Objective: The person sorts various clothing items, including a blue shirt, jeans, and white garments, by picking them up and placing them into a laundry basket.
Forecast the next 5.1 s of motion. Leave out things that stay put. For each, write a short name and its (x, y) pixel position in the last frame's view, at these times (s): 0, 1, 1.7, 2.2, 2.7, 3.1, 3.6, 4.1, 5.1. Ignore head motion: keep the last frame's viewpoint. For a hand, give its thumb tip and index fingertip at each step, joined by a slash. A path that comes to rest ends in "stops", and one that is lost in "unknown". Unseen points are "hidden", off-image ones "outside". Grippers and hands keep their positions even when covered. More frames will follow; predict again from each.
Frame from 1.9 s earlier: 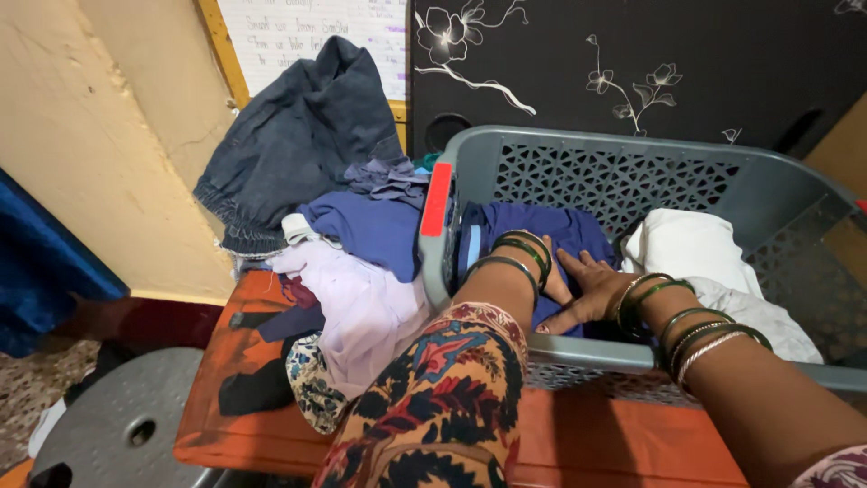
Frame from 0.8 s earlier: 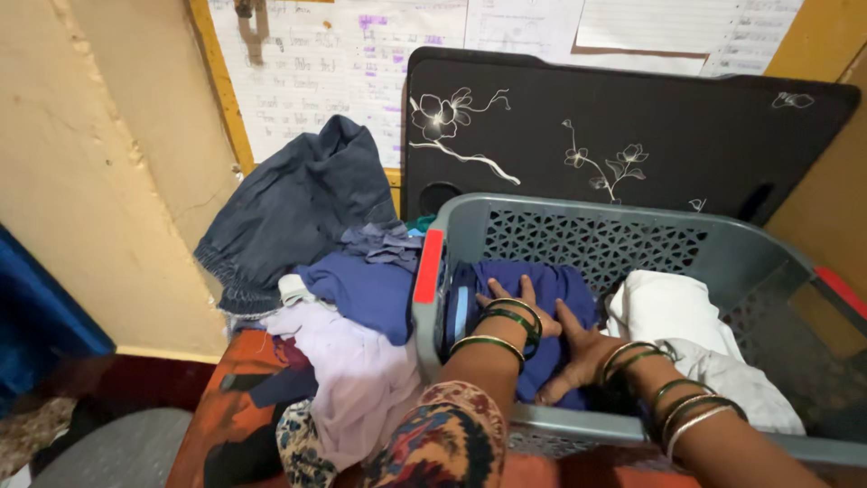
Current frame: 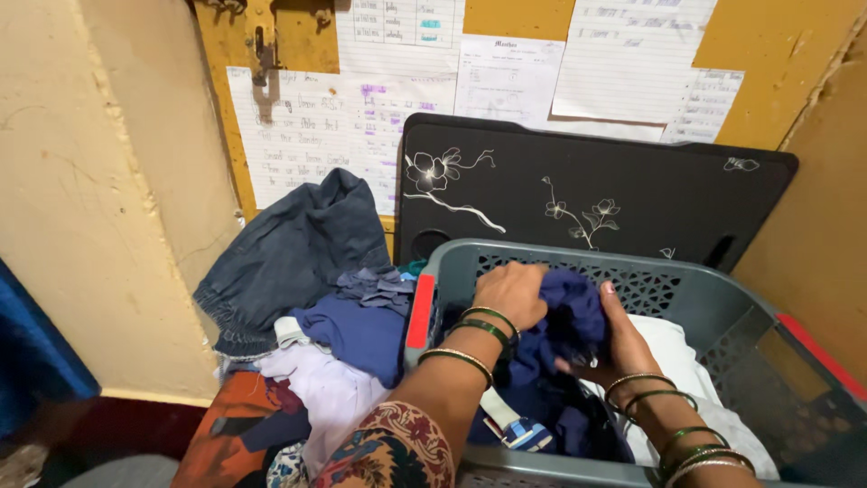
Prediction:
navy blue folded garment: (566, 319) (547, 348) (527, 336) (527, 341) (517, 336) (512, 353) (451, 466) stops
left hand: (537, 300)/(546, 271) (557, 347)/(543, 301) (566, 389)/(544, 326) (525, 400)/(516, 327) (525, 396)/(514, 336) (520, 395)/(505, 342) (482, 340)/(462, 287) (391, 306)/(370, 241) (344, 303)/(330, 254)
right hand: (602, 282)/(566, 296) (558, 320)/(598, 259) (556, 422)/(560, 327) (550, 431)/(549, 347) (542, 423)/(544, 347) (548, 413)/(551, 362) (512, 331)/(530, 290) (420, 290)/(445, 240) (378, 300)/(394, 252)

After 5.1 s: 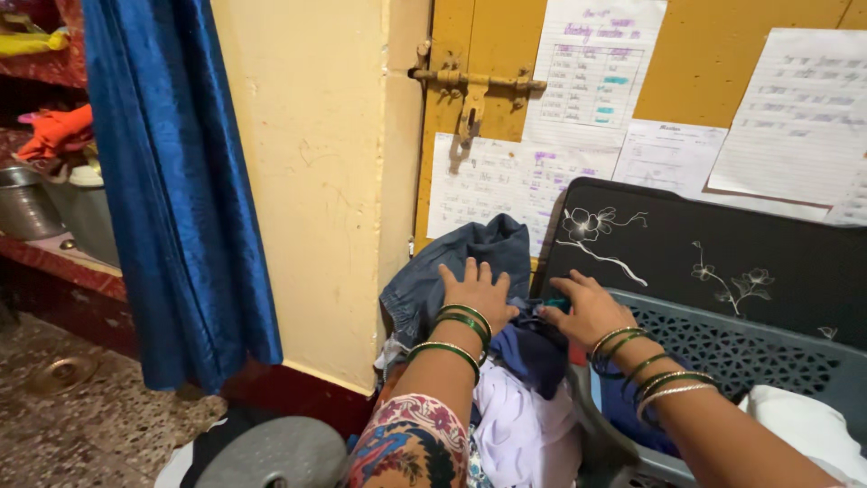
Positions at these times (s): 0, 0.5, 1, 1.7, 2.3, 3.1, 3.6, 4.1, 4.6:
blue polo shirt with light blue collar: (528, 352) (528, 352) (528, 352) (539, 365) (533, 357) (552, 350) (547, 335) (570, 333) (520, 317)
left hand: (515, 311)/(504, 273) (525, 341)/(524, 289) (531, 391)/(539, 322) (521, 343)/(521, 339) (550, 314)/(547, 313) (524, 346)/(527, 317) (518, 283)/(513, 272) (578, 336)/(541, 300) (514, 294)/(495, 285)
right hand: (545, 314)/(557, 279) (550, 325)/(552, 283) (549, 354)/(548, 307) (545, 386)/(549, 318) (546, 369)/(555, 308) (562, 303)/(558, 300) (547, 326)/(547, 317) (574, 281)/(577, 283) (527, 366)/(533, 330)

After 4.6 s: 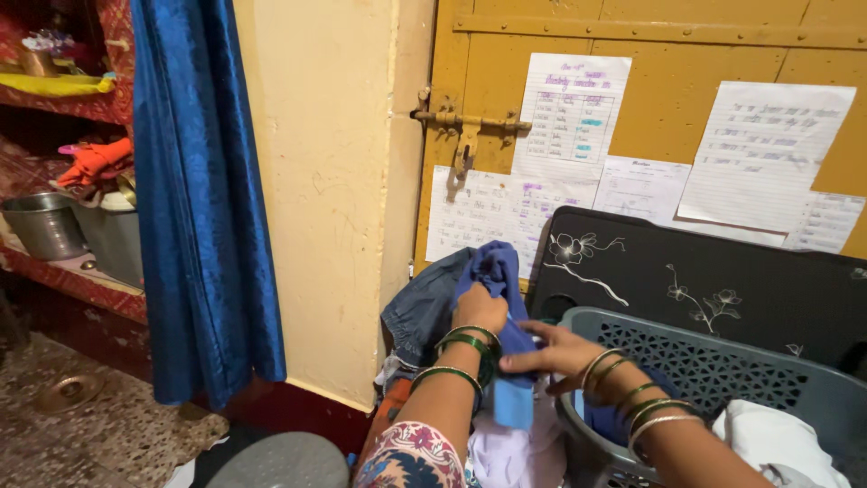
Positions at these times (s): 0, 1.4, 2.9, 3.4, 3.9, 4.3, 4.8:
blue polo shirt with light blue collar: (504, 319) (526, 326) (538, 298) (538, 302) (506, 313) (522, 332) (506, 336)
left hand: (499, 301)/(484, 294) (507, 261)/(506, 232) (503, 168)/(511, 189) (545, 216)/(537, 183) (505, 205)/(503, 206) (515, 246)/(517, 270) (505, 253)/(498, 253)
right hand: (510, 359)/(516, 331) (546, 361)/(545, 340) (589, 207)/(581, 210) (573, 183)/(559, 185) (554, 253)/(531, 259) (564, 253)/(546, 259) (546, 287)/(534, 293)

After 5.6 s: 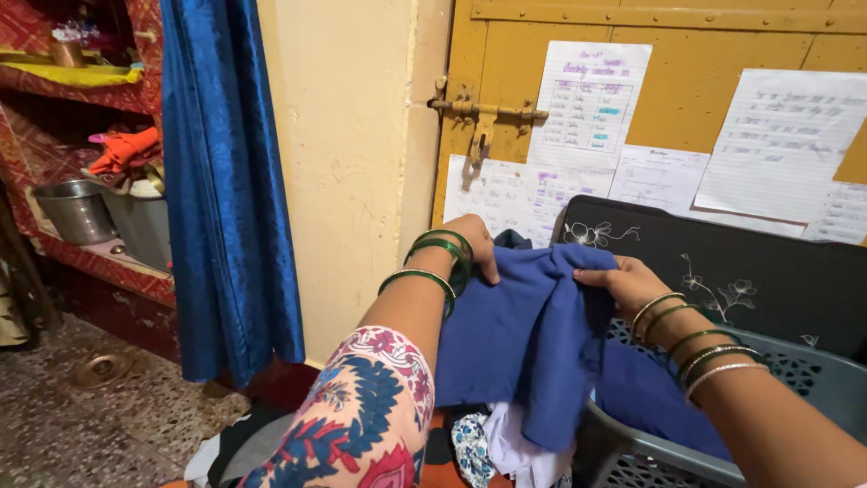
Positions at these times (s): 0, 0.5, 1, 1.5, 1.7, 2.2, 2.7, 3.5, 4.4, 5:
blue polo shirt with light blue collar: (526, 332) (537, 304) (542, 309) (538, 309) (544, 312) (542, 308) (562, 307) (606, 297) (635, 325) (628, 292)
left hand: (489, 274)/(487, 265) (499, 238)/(489, 226) (502, 262)/(490, 255) (512, 252)/(505, 261) (521, 272)/(517, 273) (519, 233)/(524, 247) (518, 267)/(522, 238) (523, 255)/(533, 255) (600, 295)/(595, 303) (614, 272)/(618, 283)
right hand: (575, 274)/(571, 268) (585, 255)/(585, 236) (567, 274)/(571, 243) (563, 280)/(571, 248) (568, 286)/(572, 257) (596, 285)/(588, 294) (616, 300)/(618, 279) (661, 270)/(651, 279) (687, 261)/(651, 286) (656, 281)/(636, 296)

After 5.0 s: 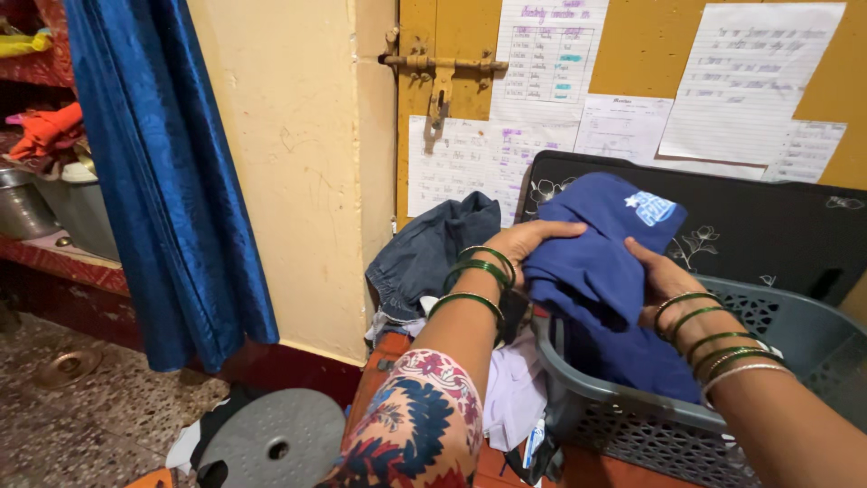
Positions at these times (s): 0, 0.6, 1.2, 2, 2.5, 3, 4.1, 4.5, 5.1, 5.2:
blue polo shirt with light blue collar: (596, 251) (658, 228) (665, 275) (623, 295) (621, 308) (605, 315) (603, 315) (602, 314) (602, 310) (602, 306)
left hand: (581, 232)/(585, 243) (623, 219)/(612, 240) (637, 271)/(586, 260) (591, 316)/(556, 282) (606, 337)/(591, 305) (606, 340)/(593, 306) (606, 339)/(589, 318) (605, 340)/(591, 321) stops
right hand: (624, 238)/(604, 255) (657, 243)/(638, 262) (692, 275)/(668, 295) (608, 339)/(636, 301) (594, 388)/(610, 323) (600, 398)/(603, 332) (597, 407)/(601, 332) (597, 403)/(604, 330) (599, 400)/(608, 333) (601, 396)/(610, 331)

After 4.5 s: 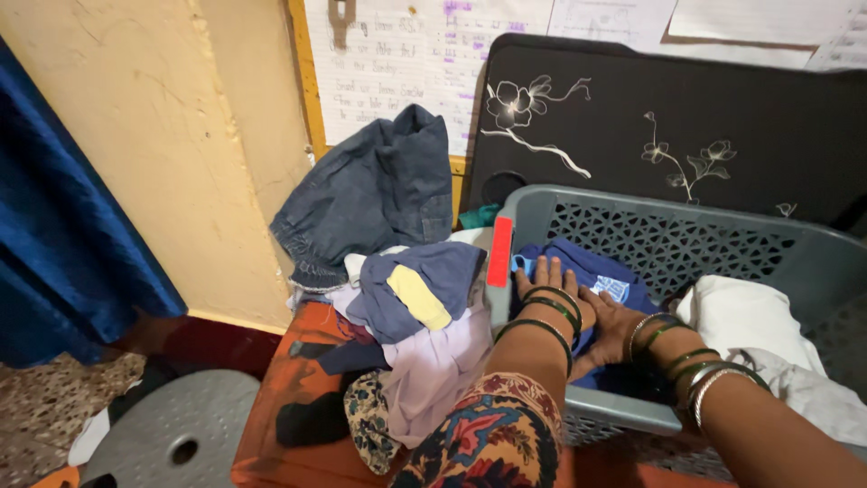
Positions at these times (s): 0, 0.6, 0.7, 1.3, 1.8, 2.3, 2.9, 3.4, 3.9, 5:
blue polo shirt with light blue collar: (585, 298) (585, 295) (586, 291) (575, 451) stops
grey-blue garment with yellow patch: (415, 289) (415, 289) (415, 289) (415, 289) (415, 289) (413, 299) (407, 296) (429, 334) (423, 319) (430, 318)
left hand: (584, 298)/(568, 272) (582, 308)/(562, 277) (581, 310)/(561, 274) (523, 261)/(518, 213) (442, 269)/(420, 224) (417, 307)/(422, 276) (419, 250)/(421, 251) (414, 289)/(414, 246) (442, 262)/(400, 256) (386, 171)/(367, 154)
right hand: (572, 385)/(583, 286) (573, 379)/(588, 288) (576, 374)/(591, 286) (548, 271)/(531, 225) (473, 272)/(456, 223) (451, 283)/(434, 247) (430, 318)/(426, 254) (463, 255)/(454, 232) (485, 235)/(472, 209) (453, 225)/(480, 199)

